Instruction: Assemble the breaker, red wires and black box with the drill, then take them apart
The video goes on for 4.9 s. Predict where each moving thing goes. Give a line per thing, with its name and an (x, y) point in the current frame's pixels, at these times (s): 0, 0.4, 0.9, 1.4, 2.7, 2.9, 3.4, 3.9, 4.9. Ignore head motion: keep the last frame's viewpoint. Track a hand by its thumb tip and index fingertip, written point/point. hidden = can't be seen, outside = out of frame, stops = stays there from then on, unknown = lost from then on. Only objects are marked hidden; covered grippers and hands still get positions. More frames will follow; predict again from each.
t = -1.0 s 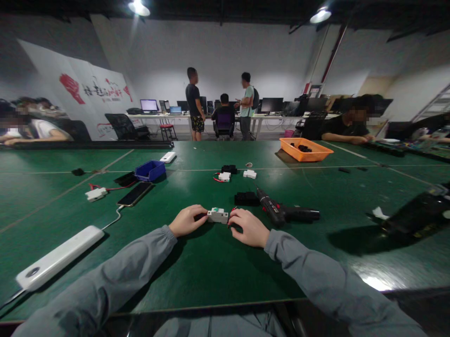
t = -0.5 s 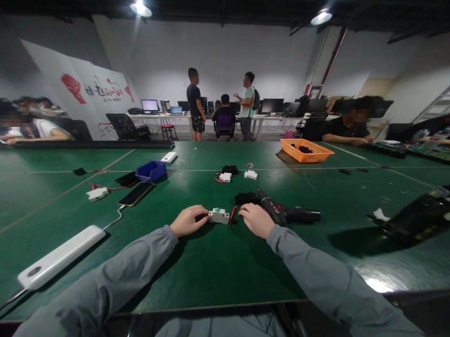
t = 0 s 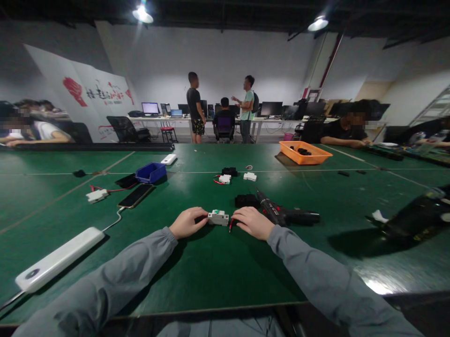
white circuit breaker: (219, 218) (219, 218) (219, 218) (219, 219) (217, 219) (210, 216) (201, 212) stops
short red wire: (231, 224) (234, 228) (237, 222) (236, 223) (216, 216) stops
black cordless drill: (278, 214) (278, 214) (278, 214) (278, 214) (275, 217) (276, 214) (270, 212) (273, 212) (258, 228)
left hand: (208, 220)/(211, 218) (208, 219)/(210, 218) (208, 219)/(211, 218) (208, 219)/(211, 218) (206, 220)/(210, 218) (199, 219)/(202, 216) (191, 216)/(193, 213) (191, 214)/(193, 211) (191, 211)/(191, 215)
right hand: (238, 225)/(232, 219) (236, 228)/(237, 228) (242, 221)/(241, 222) (241, 222)/(240, 223) (266, 199)/(266, 202) (276, 200)/(278, 205) (277, 225)/(275, 218) (280, 223)/(276, 218) (270, 246)/(239, 244)

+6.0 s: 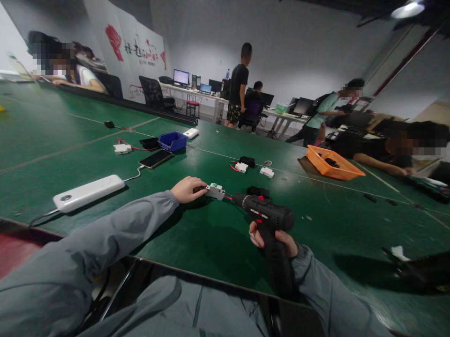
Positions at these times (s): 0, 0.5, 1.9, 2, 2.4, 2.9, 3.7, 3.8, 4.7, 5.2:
black cordless drill: (269, 215) (286, 205) (287, 203) (291, 200) stops
black plastic box: (258, 191) (258, 191) (258, 191) (258, 191) (258, 191) (257, 193) (251, 198) (251, 198) (256, 206) (254, 210)
left hand: (206, 191)/(208, 188) (206, 191)/(207, 189) (213, 196)/(222, 187) (218, 199)/(226, 193) (224, 198)/(226, 195) (223, 198)/(225, 197) (223, 198)/(226, 197) (223, 198)/(226, 198) (219, 197)/(224, 196) (218, 197)/(223, 197)
right hand: (277, 232)/(251, 230) (292, 222)/(267, 213) (285, 201)/(289, 197) (272, 203)/(273, 199) (261, 205)/(260, 207) (264, 204)/(261, 201) (263, 211)/(262, 212) (266, 210)/(264, 209) (267, 202)/(269, 206) (266, 201)/(268, 211)

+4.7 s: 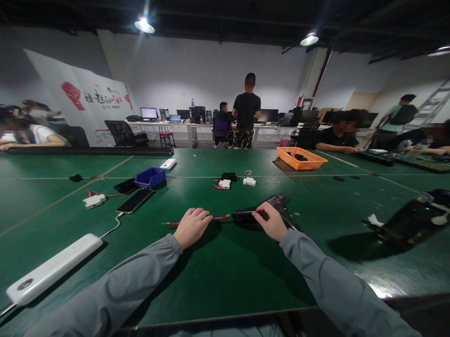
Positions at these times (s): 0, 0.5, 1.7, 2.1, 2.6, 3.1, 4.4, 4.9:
black plastic box: (245, 219) (245, 223) (237, 225) stops
right hand: (254, 213)/(257, 215) (253, 212)/(258, 220) (244, 215)/(248, 225) (244, 220)/(246, 212) (243, 229)/(245, 216) (260, 220)/(259, 215) (260, 223)/(260, 221) (259, 220)/(261, 222)

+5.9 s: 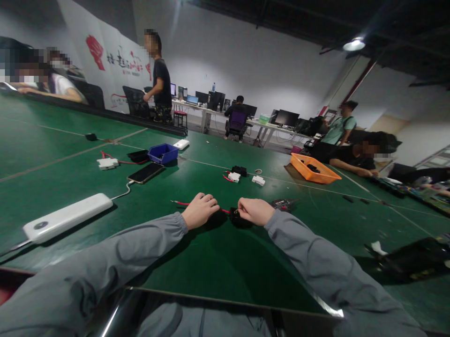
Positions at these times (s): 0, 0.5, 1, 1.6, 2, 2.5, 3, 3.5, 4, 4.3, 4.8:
black cordless drill: (285, 206) (285, 206) (285, 206) (279, 207) (283, 211) (290, 194) (280, 199) (275, 202) stops
right hand: (239, 211)/(241, 210) (235, 211)/(237, 209) (236, 214)/(237, 213) (270, 205)/(281, 208) (276, 216)/(278, 215) (286, 199)/(282, 204) (285, 203)/(270, 217) (277, 206)/(266, 219) stops

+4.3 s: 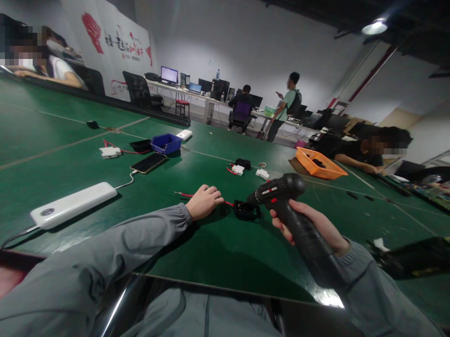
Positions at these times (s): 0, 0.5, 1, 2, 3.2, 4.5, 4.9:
black cordless drill: (281, 195) (281, 195) (281, 196) (281, 197) (293, 196) (285, 204) (287, 204)
right hand: (284, 200)/(272, 211) (283, 201)/(271, 212) (283, 202)/(272, 215) (284, 202)/(272, 217) (300, 203)/(282, 215) (280, 202)/(286, 211) (255, 218)/(259, 199)

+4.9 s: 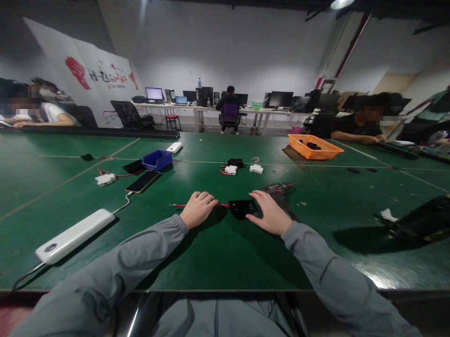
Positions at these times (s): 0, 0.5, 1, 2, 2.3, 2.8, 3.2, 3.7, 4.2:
left hand: (213, 205)/(218, 203) (214, 205)/(218, 203) (214, 206)/(218, 203) (233, 256)/(218, 254) (230, 244)/(220, 245) (223, 243)/(212, 244) (224, 243)/(213, 245) (224, 243)/(216, 242) (228, 236)/(215, 241)
right hand: (249, 214)/(250, 195) (246, 216)/(243, 199) (246, 215)/(244, 198) (232, 259)/(241, 258) (235, 241)/(247, 243) (232, 242)/(246, 248) (232, 232)/(243, 239) (233, 244)/(245, 242) (231, 239)/(242, 239)

